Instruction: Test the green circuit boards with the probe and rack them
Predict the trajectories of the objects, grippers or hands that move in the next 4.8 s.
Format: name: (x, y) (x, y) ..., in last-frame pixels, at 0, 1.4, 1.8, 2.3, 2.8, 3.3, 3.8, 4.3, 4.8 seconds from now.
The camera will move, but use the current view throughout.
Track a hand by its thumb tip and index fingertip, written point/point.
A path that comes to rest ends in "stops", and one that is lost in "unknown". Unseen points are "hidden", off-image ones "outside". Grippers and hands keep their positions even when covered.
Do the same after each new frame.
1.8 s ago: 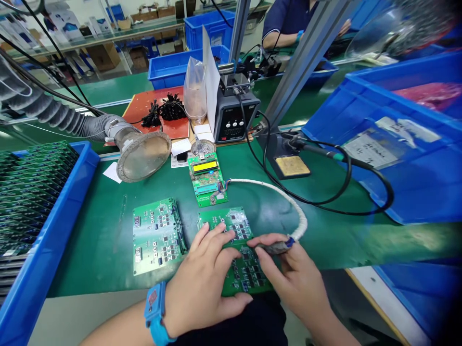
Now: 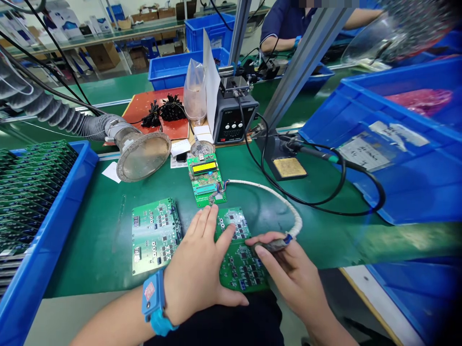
test probe with white cable: (276, 245) (276, 246) (276, 245) (292, 237) (257, 207) (255, 207) stops
green circuit board: (232, 251) (232, 251) (232, 251) (225, 252) (155, 232) (150, 235) stops
left hand: (247, 311)/(234, 226) (246, 312)/(234, 226) (246, 312)/(234, 225) (225, 315)/(223, 224) (174, 265)/(167, 212) (248, 300)/(244, 254) (248, 293)/(246, 273) (246, 295)/(240, 271) (249, 297)/(234, 269)
right hand: (258, 246)/(256, 242) (259, 246)/(257, 242) (259, 247)/(257, 242) (271, 233)/(272, 227) (245, 209)/(244, 201) (242, 211)/(241, 205) stops

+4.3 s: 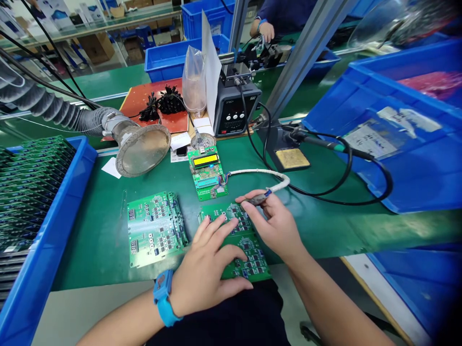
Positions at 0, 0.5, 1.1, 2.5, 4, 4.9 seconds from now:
test probe with white cable: (256, 199) (257, 199) (258, 200) (276, 238) stops
left hand: (250, 285)/(243, 262) (253, 287)/(237, 260) (255, 287)/(240, 249) (252, 285)/(242, 249) (253, 287)/(244, 238) (247, 307)/(235, 221)
right hand: (244, 202)/(244, 198) (244, 201)/(244, 198) (245, 202)/(244, 199) (260, 240)/(257, 235) stops

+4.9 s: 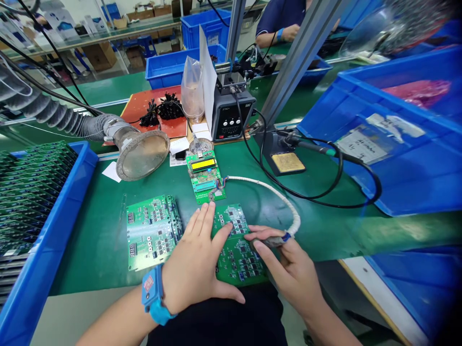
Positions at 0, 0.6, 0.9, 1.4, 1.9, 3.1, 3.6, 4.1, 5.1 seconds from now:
test probe with white cable: (274, 241) (275, 241) (278, 235) (258, 206) (252, 207) (253, 206) (253, 206) (254, 206) (273, 243)
green circuit board: (231, 246) (231, 246) (228, 247) (158, 229) (153, 233) stops
left hand: (244, 310)/(232, 224) (244, 310)/(231, 225) (229, 306)/(224, 226) (177, 267)/(171, 214) (254, 287)/(235, 229) (249, 294)/(246, 264) (248, 295)/(243, 276) (244, 290)/(237, 233) (239, 283)/(237, 232)
right hand: (257, 242)/(254, 238) (257, 243)/(255, 239) (260, 233)/(260, 230) (246, 208)/(244, 204) (239, 208)/(240, 206) (242, 207)/(241, 205) (241, 208)/(241, 206) (241, 209)/(241, 205) (259, 245)/(254, 239)

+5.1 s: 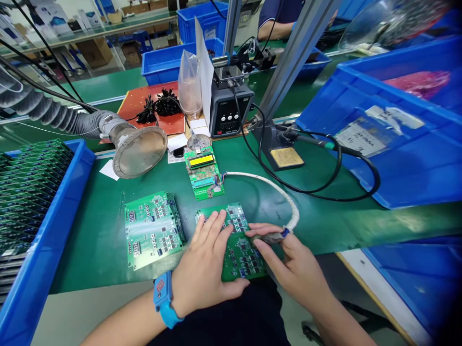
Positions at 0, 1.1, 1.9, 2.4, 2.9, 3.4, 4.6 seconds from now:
test probe with white cable: (272, 237) (270, 241) (270, 241) (270, 240) (270, 240) (253, 203) (248, 203)
green circuit board: (229, 244) (229, 244) (229, 244) (229, 244) (229, 244) (154, 228) (151, 231)
left hand: (239, 277)/(236, 227) (241, 282)/(235, 228) (278, 287)/(243, 216) (252, 309)/(227, 214) (245, 300)/(227, 212) (165, 266)/(156, 202) (233, 276)/(243, 259)
right hand: (258, 239)/(253, 234) (256, 242)/(252, 238) (257, 242)/(252, 239) (256, 241)/(252, 238) (257, 240)/(252, 237) (242, 206)/(240, 202) (236, 206)/(235, 205)

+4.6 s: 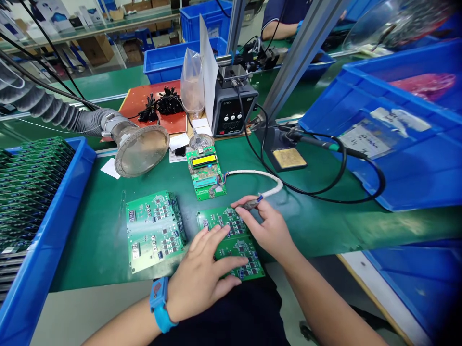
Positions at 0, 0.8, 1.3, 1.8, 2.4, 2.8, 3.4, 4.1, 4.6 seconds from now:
test probe with white cable: (250, 204) (249, 204) (249, 204) (250, 204) (269, 240) stops
left hand: (235, 277)/(245, 260) (234, 277)/(230, 267) (234, 276)/(228, 266) (234, 277)/(228, 268) (233, 277)/(228, 268) (233, 278)/(228, 269) (234, 278)/(228, 268) (246, 291)/(226, 225) (240, 304)/(225, 220)
right hand: (239, 207)/(237, 205) (239, 206)/(237, 205) (238, 206)/(237, 205) (238, 207)/(237, 205) (258, 243)/(253, 239) stops

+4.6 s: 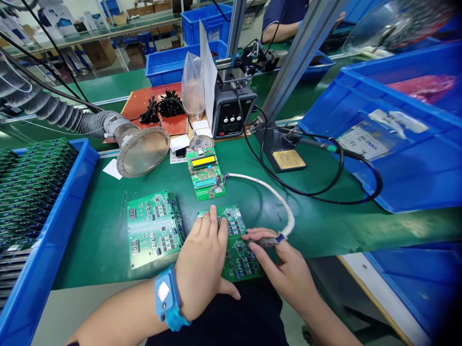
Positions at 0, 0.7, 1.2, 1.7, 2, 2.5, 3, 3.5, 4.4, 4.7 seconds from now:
test probe with white cable: (268, 242) (268, 243) (271, 243) (254, 205) (252, 206) stops
green circuit board: (230, 244) (230, 244) (230, 244) (158, 231) (155, 233) stops
left hand: (239, 303)/(224, 220) (238, 299)/(224, 220) (237, 302)/(226, 222) (164, 271)/(160, 209) (244, 303)/(236, 253) (242, 268)/(233, 229) (250, 274)/(232, 230) (248, 290)/(240, 258) (245, 284)/(238, 271) (246, 282)/(238, 272)
right hand: (253, 243)/(250, 239) (253, 243)/(249, 239) (257, 244)/(253, 239) (241, 207)/(239, 203) stops

